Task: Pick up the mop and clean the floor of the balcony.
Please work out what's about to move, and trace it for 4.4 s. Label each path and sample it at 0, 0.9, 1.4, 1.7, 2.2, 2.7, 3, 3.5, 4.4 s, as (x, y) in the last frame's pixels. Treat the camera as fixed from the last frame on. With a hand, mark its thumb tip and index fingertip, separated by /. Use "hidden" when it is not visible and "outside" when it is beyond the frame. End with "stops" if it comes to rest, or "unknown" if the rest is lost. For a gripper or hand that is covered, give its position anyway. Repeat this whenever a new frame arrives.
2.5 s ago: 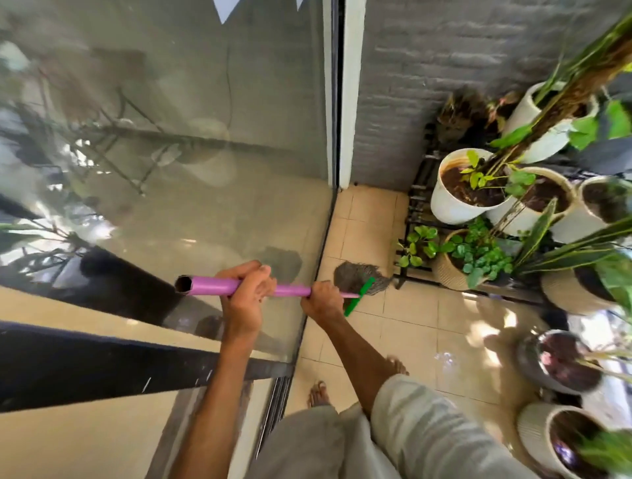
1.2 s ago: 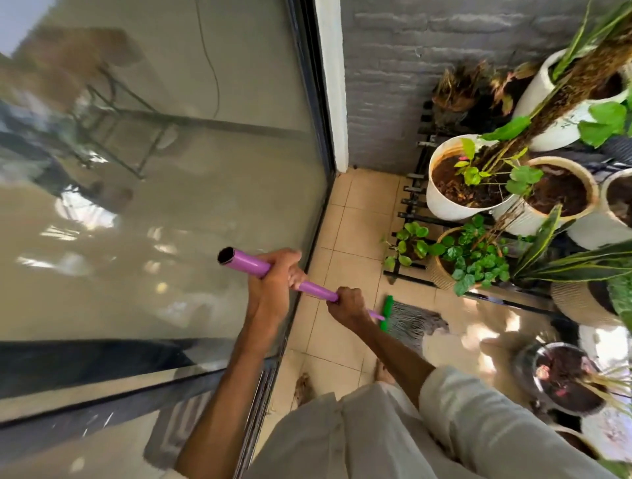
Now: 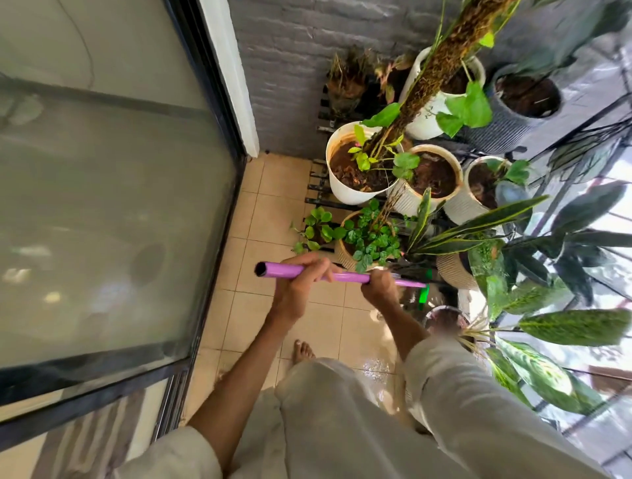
mop with pink handle and green head: (363, 278) (196, 296) (202, 305) (319, 323) (261, 314) (70, 314) (185, 347) outside (266, 375)
left hand: (328, 261)/(335, 280) (124, 266)/(101, 310) (126, 282)/(109, 320) (277, 294)/(266, 322) (197, 278)/(169, 310) outside (117, 350)/(87, 372) outside (237, 379)/(201, 423)
right hand: (376, 277)/(379, 275) (210, 293)/(216, 291) (222, 305)/(228, 303) (324, 324)/(327, 323) (271, 310)/(276, 309) (115, 308)/(125, 306) (218, 336)/(230, 330) (368, 478)/(370, 472) (278, 355)/(285, 349)

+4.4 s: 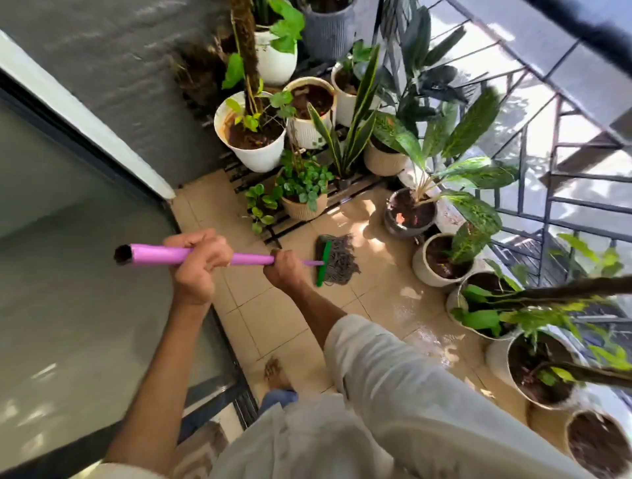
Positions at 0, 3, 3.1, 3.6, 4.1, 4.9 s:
mop with pink handle and green head: (269, 261) outside outside outside outside (433, 195)
left hand: (232, 237)/(221, 259) outside outside outside outside (500, 139)/(472, 138)
right hand: (279, 265)/(284, 262) outside outside outside (592, 397)/(581, 404) (409, 210)/(410, 215)

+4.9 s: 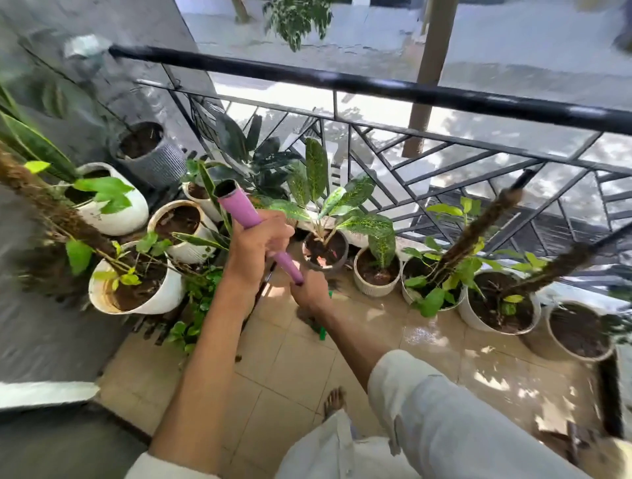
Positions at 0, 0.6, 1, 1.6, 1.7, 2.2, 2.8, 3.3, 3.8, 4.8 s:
mop with pink handle and green head: (296, 277) (524, 340) (601, 360) (532, 329) (504, 327) (277, 304) (216, 278) (324, 291) (496, 399) (609, 441)
left hand: (294, 232)/(272, 249) (522, 308)/(496, 322) (577, 319)/(569, 337) (510, 296)/(502, 312) (469, 298)/(458, 312) (246, 271)/(222, 290) (193, 265)/(167, 285) (299, 269)/(284, 283) (479, 352)/(456, 360) outside
right hand: (298, 285)/(303, 286) (507, 343)/(503, 343) (580, 363)/(579, 365) (518, 332)/(520, 336) (485, 330)/(488, 333) (286, 312)/(287, 311) (228, 288)/(231, 293) (331, 302)/(330, 301) (484, 400)/(481, 397) (574, 454)/(565, 442)

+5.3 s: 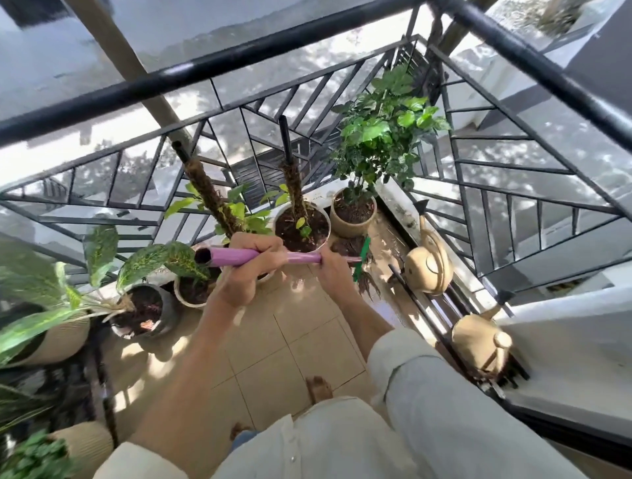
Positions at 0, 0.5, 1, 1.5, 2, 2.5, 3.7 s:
mop with pink handle and green head: (315, 258) (371, 361) (338, 386) (139, 394) outside outside (121, 444)
left hand: (290, 248)/(268, 267) (327, 329)/(310, 341) (290, 348)/(262, 368) (10, 472)/outside outside outside (7, 423)/(19, 415)
right hand: (323, 263)/(323, 263) (375, 362)/(375, 364) (343, 377)/(341, 375) (194, 360)/(197, 357) (213, 459)/(220, 452) outside/(232, 473) (174, 432)/(180, 428)

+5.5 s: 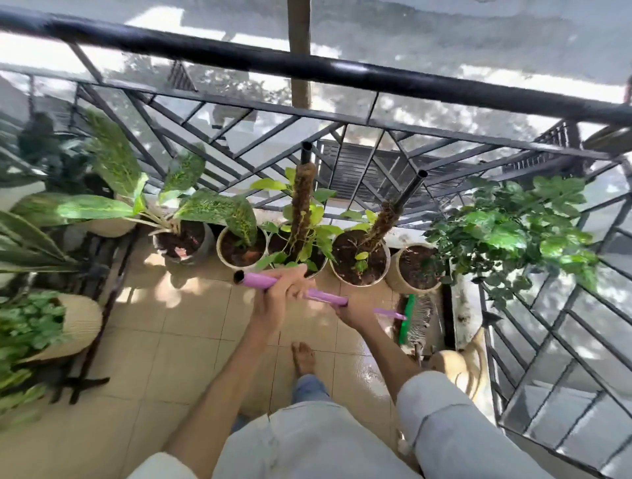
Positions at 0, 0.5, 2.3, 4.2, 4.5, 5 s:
mop with pink handle and green head: (341, 301) (127, 342) (382, 339) (3, 441) (214, 404) (185, 456)
left hand: (305, 270)/(297, 300) outside (329, 339)/(323, 349) outside (117, 440)/(111, 462) outside
right hand: (339, 301)/(347, 309) (144, 335)/(148, 335) (385, 334)/(384, 333) (74, 401)/(85, 390) (243, 391)/(248, 383) (224, 421)/(233, 417)

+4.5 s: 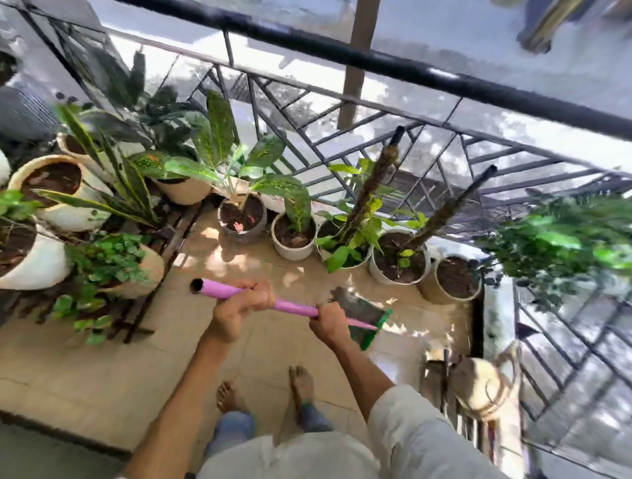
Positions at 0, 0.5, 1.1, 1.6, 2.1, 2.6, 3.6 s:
mop with pink handle and green head: (312, 311) (291, 340) outside (99, 433) outside outside outside
left hand: (265, 297)/(256, 314) (226, 313)/(206, 342) outside outside (263, 471)/outside outside outside
right hand: (322, 319)/(324, 317) (304, 339)/(309, 340) outside/(2, 365) (141, 404)/(150, 396) (340, 460)/(345, 455) (210, 459)/(221, 460) outside

